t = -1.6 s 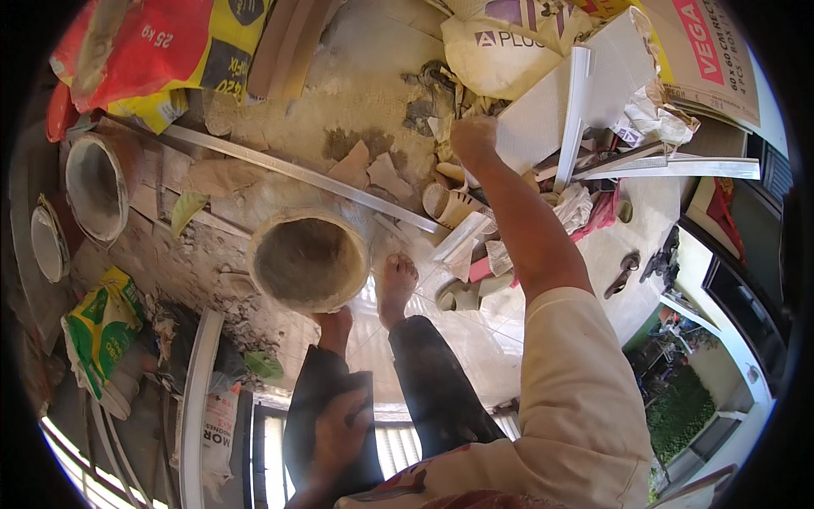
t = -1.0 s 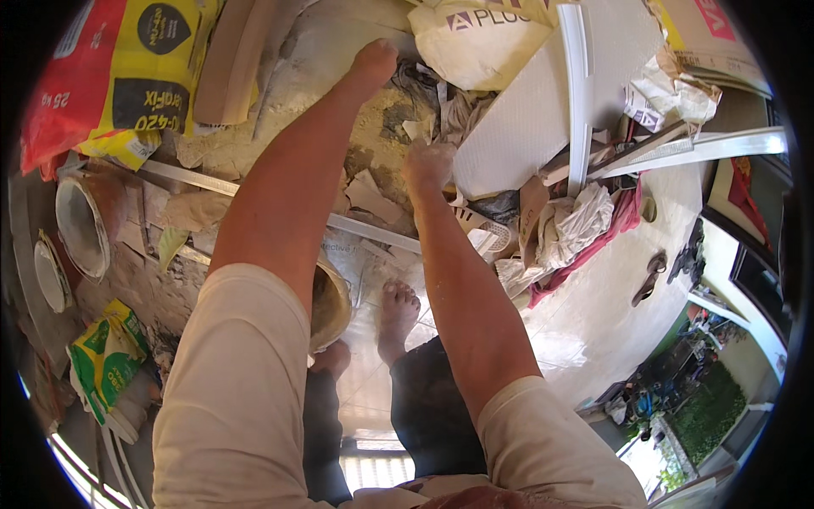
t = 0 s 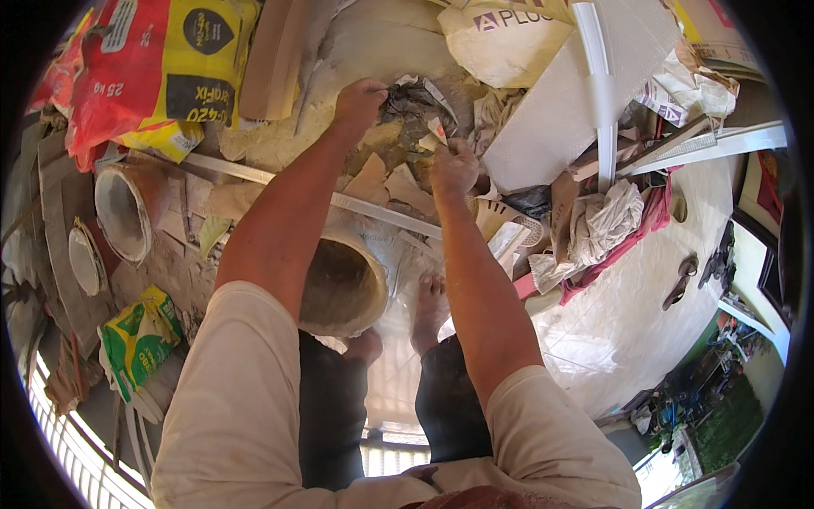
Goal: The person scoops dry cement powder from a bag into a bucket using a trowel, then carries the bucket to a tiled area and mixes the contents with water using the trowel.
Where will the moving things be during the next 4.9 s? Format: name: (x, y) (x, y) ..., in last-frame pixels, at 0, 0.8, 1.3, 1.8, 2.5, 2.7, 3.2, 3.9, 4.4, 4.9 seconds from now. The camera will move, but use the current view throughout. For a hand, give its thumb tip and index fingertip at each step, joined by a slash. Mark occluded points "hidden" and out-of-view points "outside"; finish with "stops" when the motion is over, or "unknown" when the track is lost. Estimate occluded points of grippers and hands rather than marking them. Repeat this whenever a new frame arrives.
crumpled dirty paper bag scrap: (417, 109) (150, 348) (103, 411) (107, 389) hidden hidden hidden hidden hidden hidden
cement-stained bucket: (338, 284) (338, 284) (338, 284) (338, 284) (338, 284) (338, 284) (338, 284) (293, 285) (280, 300) (275, 307)
narrow torn cardboard scrap: (410, 190) (410, 190) (410, 190) (410, 190) (410, 190) (410, 190) (410, 190) (410, 190) (413, 196) (448, 192)
left hand: (388, 91)/(388, 89) (158, 337)/(156, 325) (121, 407)/(121, 403) (131, 379)/(134, 373) (299, 447)/(300, 436) (294, 430)/(298, 419) (346, 392)/(343, 378) (264, 326)/(262, 314) (234, 314)/(226, 307) (360, 195)/(352, 188)
right hand: (441, 148)/(443, 148) (242, 317)/(248, 305) (101, 381)/(100, 375) (102, 372)/(101, 365) (437, 403)/(451, 390) (471, 399)/(486, 393) (520, 349)/(524, 342) (409, 250)/(413, 236) (429, 220)/(438, 212) (436, 209)/(448, 204)

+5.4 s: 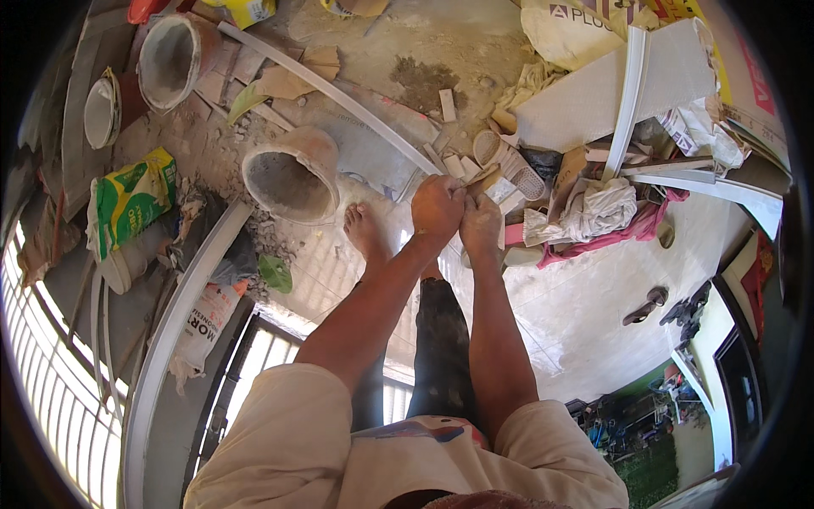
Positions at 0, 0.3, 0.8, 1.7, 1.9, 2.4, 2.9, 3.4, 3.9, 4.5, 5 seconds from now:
narrow torn cardboard scrap: (481, 178) (472, 193) (318, 269) hidden hidden hidden hidden hidden hidden hidden hidden
pointed torn cardboard scrap: (460, 188) (443, 207) (350, 162) hidden hidden hidden hidden hidden hidden hidden hidden
flat rectangular scraper: (506, 196) (506, 196) (506, 196) (506, 196) (506, 196) (506, 196) (505, 172) (502, 23) (511, 39) (480, 55) (440, 72)
left hand: (461, 189)/(455, 191) (448, 219)/(446, 212) (304, 190)/(307, 186) (120, 202)/(121, 205) (205, 233)/(206, 230) (318, 314)/(319, 306) (355, 316)/(355, 311) (358, 308)/(358, 302) (355, 308)/(355, 300) (351, 305)/(352, 296) (352, 302)/(352, 293)
right hand: (466, 196)/(470, 205) (454, 220)/(448, 222) (358, 253)/(352, 241) (424, 346)/(440, 343) (400, 362)/(419, 353) (484, 232)/(495, 229) (508, 189)/(520, 182) (511, 44)/(512, 34) (511, 54)/(522, 40) (487, 66)/(500, 48) (455, 84)/(463, 63)

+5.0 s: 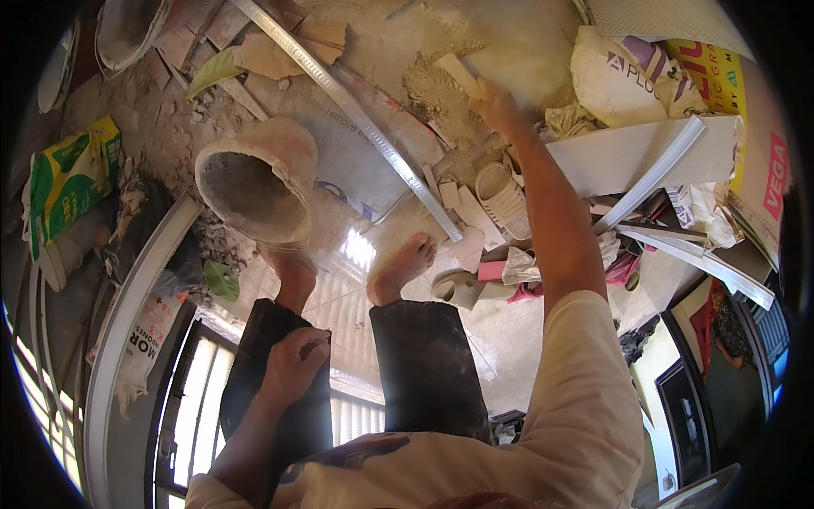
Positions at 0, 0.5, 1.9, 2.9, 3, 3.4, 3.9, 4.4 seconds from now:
flat rectangular scraper: (453, 81) (470, 101) (51, 153) (461, 139) (511, 101) (471, 30) (492, 65) (415, 87)
left hand: (325, 350)/(323, 337) (324, 358)/(321, 344) (238, 394)/(226, 367) (262, 403)/(243, 379) (261, 408)/(242, 382) (280, 415)/(256, 389) (286, 409)/(264, 384) (277, 410)/(256, 385)
right hand: (469, 100)/(481, 78) (486, 103)/(491, 85) (38, 156)/(40, 155) (473, 154)/(480, 143) (519, 114)/(530, 108) (482, 29)/(490, 10) (507, 74)/(511, 61) (436, 94)/(446, 77)

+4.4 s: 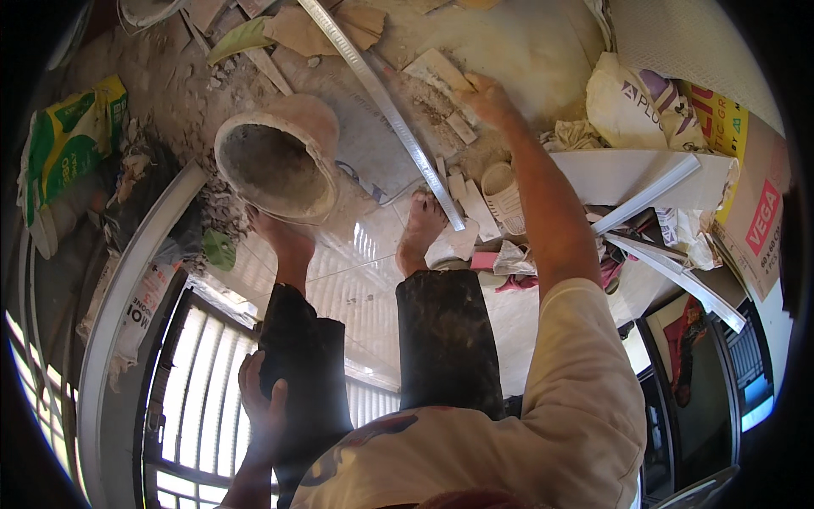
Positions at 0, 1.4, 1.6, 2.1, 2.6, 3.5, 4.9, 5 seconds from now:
flat rectangular scraper: (439, 79) hidden hidden hidden (447, 151) (460, 110) (453, 100) (453, 100)
left hand: (283, 381)/(261, 355) (250, 364)/(230, 338) (244, 365)/(229, 341) (247, 367)/(233, 341) (247, 373)/(238, 346) (290, 383)/(272, 356) (281, 385)/(265, 359) (282, 385)/(266, 358)

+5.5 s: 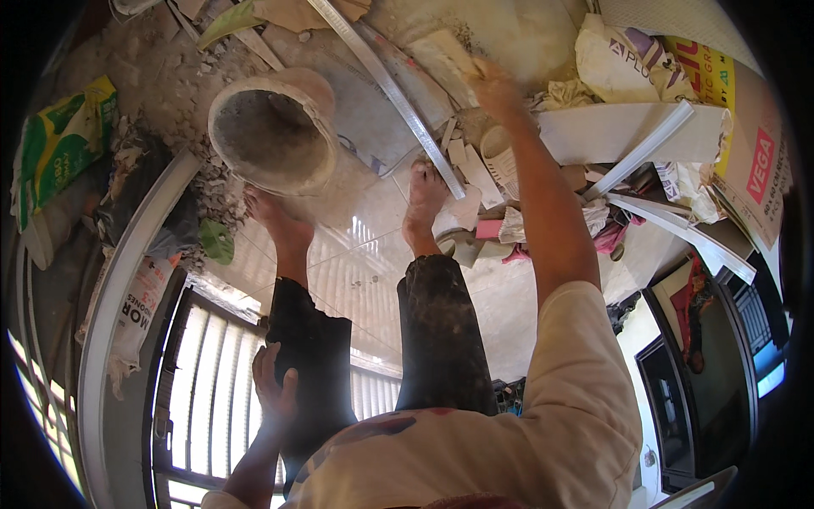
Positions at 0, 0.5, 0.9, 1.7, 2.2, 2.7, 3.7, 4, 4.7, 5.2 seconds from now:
flat rectangular scraper: (448, 64) (415, 38) (393, 24) (443, 26) (463, 27) (462, 55) (485, 80) (476, 55) hidden hidden
right hand: (468, 73)/(473, 59) (435, 49)/(445, 33) (419, 35)/(424, 22) (467, 33)/(449, 23) (492, 33)/(471, 18) (468, 35)/(462, 33) (497, 69)/(479, 57) (497, 45)/(477, 19) unknown

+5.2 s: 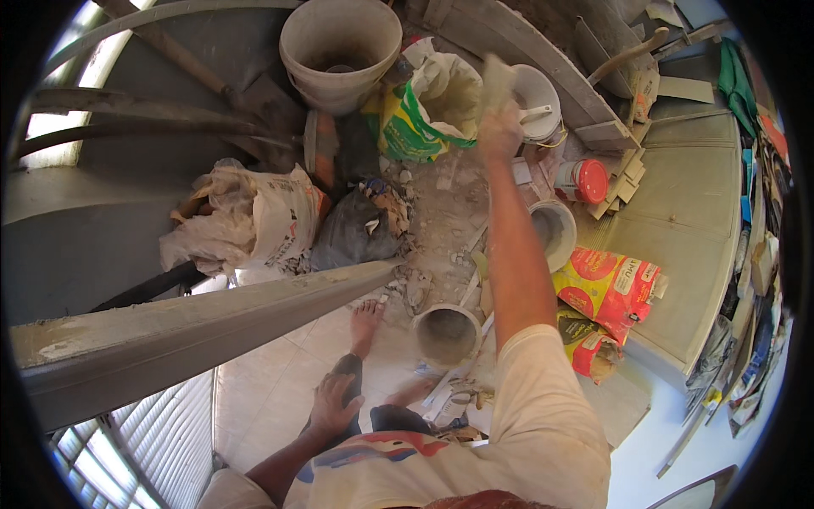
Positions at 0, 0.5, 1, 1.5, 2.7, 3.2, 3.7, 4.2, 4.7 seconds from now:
flat rectangular scraper: (497, 87) (509, 163) (514, 238) (438, 260) (423, 418) (383, 469) (382, 466) (385, 462) (398, 462)
bundled white cloth: (440, 449) (440, 449) (440, 449) (440, 449) (440, 449) (440, 449) (440, 449) (431, 456) (426, 439)
left hand: (361, 401)/(350, 376) (358, 397)/(347, 372) (324, 366)/(310, 340) (233, 303)/(222, 280) (387, 439)/(383, 432) (425, 453)/(423, 447) (438, 449)/(447, 437) (421, 468)/(428, 464) (445, 432)/(446, 427)
right hand: (492, 112)/(498, 107) (455, 94)/(460, 83) (510, 235)/(519, 240) (411, 264)/(425, 260) (419, 424)/(418, 421) (380, 475)/(376, 471) (380, 472)/(378, 468) (384, 469)/(381, 465) (395, 466)/(395, 467)

